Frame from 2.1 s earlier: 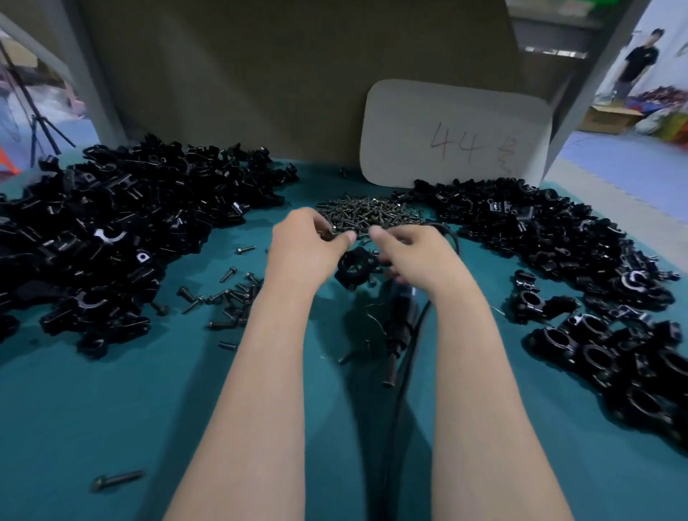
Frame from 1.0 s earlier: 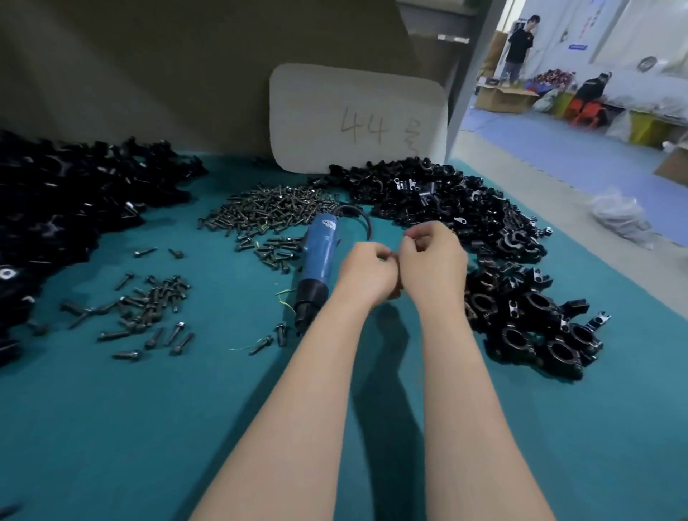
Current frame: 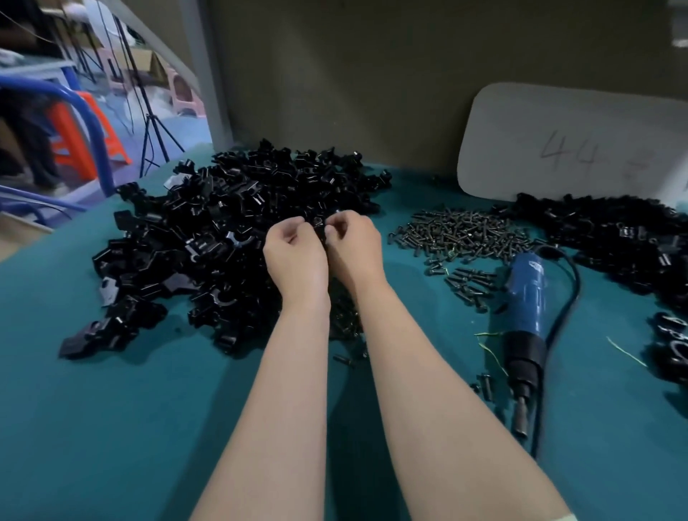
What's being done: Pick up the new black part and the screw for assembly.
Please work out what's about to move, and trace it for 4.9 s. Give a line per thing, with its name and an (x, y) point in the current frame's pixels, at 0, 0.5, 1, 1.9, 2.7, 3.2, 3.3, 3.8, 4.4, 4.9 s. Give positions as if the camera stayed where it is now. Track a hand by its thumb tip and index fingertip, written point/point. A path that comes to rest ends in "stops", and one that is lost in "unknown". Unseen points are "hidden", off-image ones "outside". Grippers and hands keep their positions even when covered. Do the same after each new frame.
black clamp bracket: (319, 231) (352, 223) (559, 256) (529, 255) (446, 261) (445, 264) (446, 263) (458, 262) (455, 265) (450, 266)
black half-ring clamp cap: hidden hidden hidden (577, 249) (474, 261) (466, 260) (466, 259) (469, 260) (465, 262) (460, 263)
left hand: (298, 227)/(302, 214) (325, 225)/(326, 216) (564, 242)/(543, 247) (525, 265)/(515, 243) (449, 268)/(461, 252) (448, 269)/(449, 250) (448, 271)/(452, 249) (475, 276)/(462, 240) (470, 268)/(460, 243) (465, 266)/(457, 248)
right hand: (331, 223)/(327, 217) (376, 219)/(373, 210) (620, 274)/(609, 257) (578, 246)/(578, 231) (481, 254)/(480, 247) (465, 252)/(470, 240) (462, 252)/(469, 240) (475, 252)/(477, 236) (472, 251)/(476, 241) (469, 253)/(465, 242)

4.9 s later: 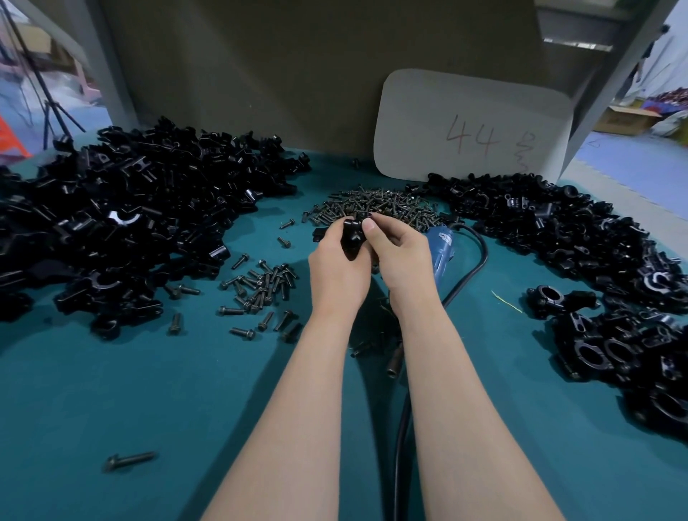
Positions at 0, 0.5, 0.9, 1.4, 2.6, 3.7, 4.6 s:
black clamp bracket: (350, 235) (351, 236) (348, 237) (324, 230) (336, 245) (340, 249) (333, 246)
black half-ring clamp cap: (359, 232) (360, 233) (357, 233) (339, 237) (346, 240) (348, 247) (341, 244)
left hand: (363, 234)/(357, 218) (361, 233)/(356, 216) (365, 232)/(365, 227) (339, 227)/(335, 229) (353, 237)/(327, 232) (352, 240)/(333, 238) (343, 240)/(335, 241)
right hand: (365, 221)/(363, 212) (365, 224)/(363, 215) (368, 224)/(362, 215) (362, 259)/(365, 251) (359, 231)/(356, 227) (352, 227)/(357, 235) (348, 234)/(347, 231)

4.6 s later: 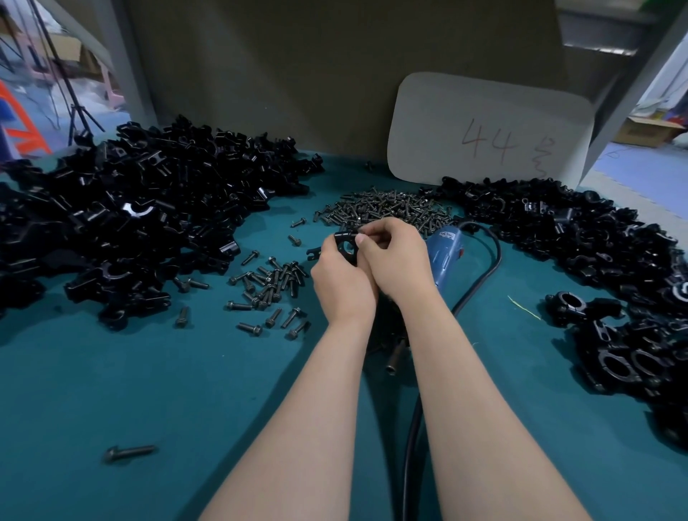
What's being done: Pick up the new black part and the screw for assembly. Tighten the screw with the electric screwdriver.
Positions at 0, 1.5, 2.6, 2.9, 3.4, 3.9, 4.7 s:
blue electric screwdriver: (441, 263) (441, 263) (441, 263) (441, 263) (441, 263) (427, 285) (465, 246)
black clamp bracket: (344, 245) (339, 233) (339, 235) (334, 237) (341, 237) (338, 233) (319, 241)
black half-ring clamp cap: (353, 243) (349, 234) (348, 231) (342, 233) (350, 232) (354, 237) (333, 241)
dark metal screw: (356, 235) hidden hidden hidden hidden hidden (338, 232)
left hand: (354, 239)/(346, 240) (344, 224)/(344, 225) (359, 228)/(355, 221) (351, 227)/(347, 226) (358, 224)/(352, 224) (352, 225)/(352, 231) (335, 235)/(307, 223)
right hand: (360, 232)/(359, 230) (372, 266)/(363, 252) (366, 237)/(363, 233) (365, 230)/(364, 235) (367, 231)/(367, 245) (409, 240)/(449, 236) (471, 227)/(464, 228)

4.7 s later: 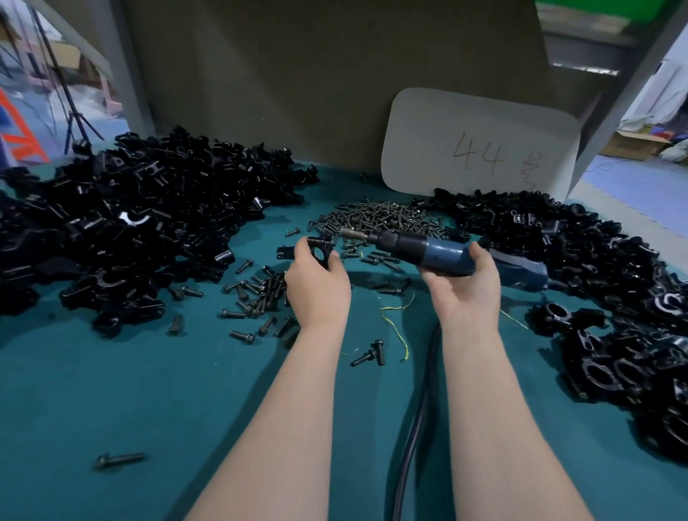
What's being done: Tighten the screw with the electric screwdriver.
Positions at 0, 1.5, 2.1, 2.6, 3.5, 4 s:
blue electric screwdriver: (451, 258) (459, 271) (463, 264) (464, 262) (488, 248) (490, 246)
black clamp bracket: (313, 250) (321, 253) (321, 253) (321, 254) (332, 267) hidden
left hand: (328, 245)/(301, 233) (335, 257)/(315, 248) (335, 257)/(314, 247) (333, 257)/(313, 246) (344, 264)/(323, 272) (340, 263)/(313, 284)
right hand: (460, 238)/(454, 239) (512, 249)/(480, 247) (510, 244)/(474, 241) (505, 241)/(474, 239) (521, 223)/(496, 222) (531, 219)/(506, 212)

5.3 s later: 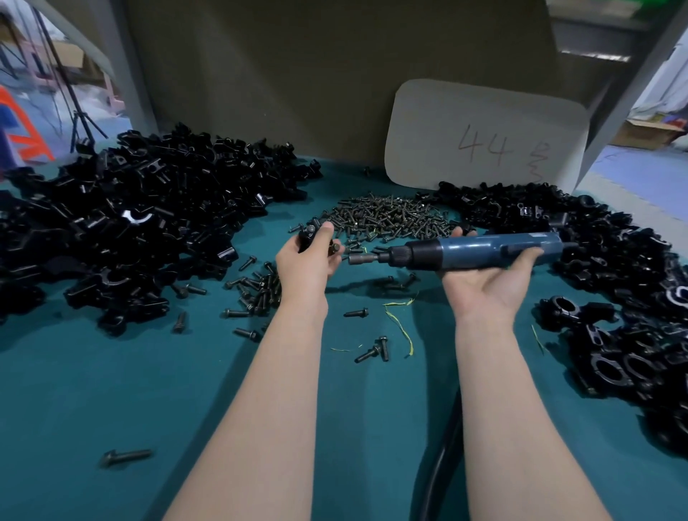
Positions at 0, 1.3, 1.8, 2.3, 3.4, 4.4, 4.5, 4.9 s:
blue electric screwdriver: (468, 252) (476, 250) (467, 254) (468, 258) (483, 258) (475, 254) stops
black clamp bracket: (312, 236) (313, 241) (311, 241) (312, 242) (323, 246) stops
left hand: (328, 225)/(327, 233) (327, 235)/(313, 236) (325, 236)/(313, 237) (326, 237)/(323, 238) (340, 243)/(330, 250) stops
right hand: (533, 234)/(492, 224) (511, 218)/(489, 225) (525, 215)/(494, 219) (526, 219)/(501, 224) (521, 224)/(504, 232) (507, 224)/(496, 233) (504, 225)/(495, 235) (501, 227)/(496, 237)

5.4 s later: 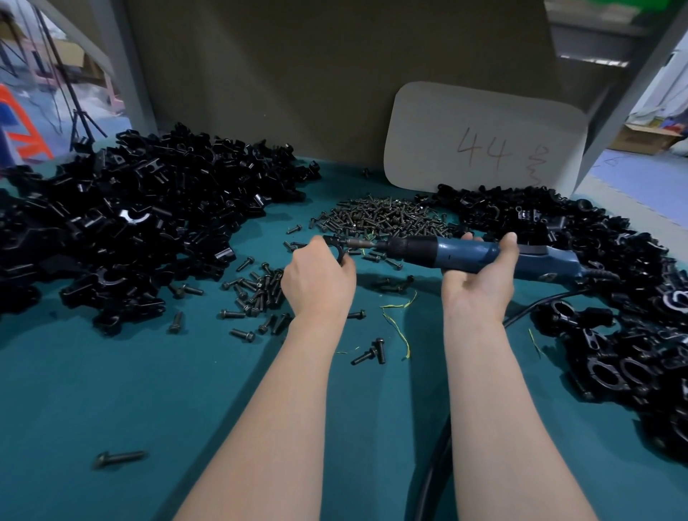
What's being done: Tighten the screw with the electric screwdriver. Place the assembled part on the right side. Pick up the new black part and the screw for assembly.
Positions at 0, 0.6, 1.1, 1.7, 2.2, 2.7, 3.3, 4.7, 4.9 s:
blue electric screwdriver: (471, 256) (477, 253) (430, 272) (422, 297) (425, 288) stops
black clamp bracket: (326, 247) (313, 238) (312, 230) (314, 230) (296, 224) (268, 193) (303, 215) (272, 210) (289, 212)
black half-ring clamp cap: (339, 250) (321, 238) hidden hidden hidden hidden hidden hidden hidden
dark metal screw: hidden hidden hidden hidden hidden hidden hidden (318, 271) (366, 246)
left hand: (340, 248)/(326, 248) (329, 231)/(320, 240) (330, 221)/(328, 226) (328, 224)/(319, 223) (314, 217)/(310, 218) (290, 183)/(289, 191) (320, 209)/(315, 210) (292, 206)/(290, 210) (308, 208)/(307, 211)
right hand: (501, 229)/(494, 239) (494, 222)/(494, 237) (431, 246)/(497, 251) (429, 262)/(482, 265) (367, 264)/(371, 259) (316, 287)/(329, 281) (306, 362)/(330, 341) (316, 267)/(328, 281) (366, 240)/(371, 247)

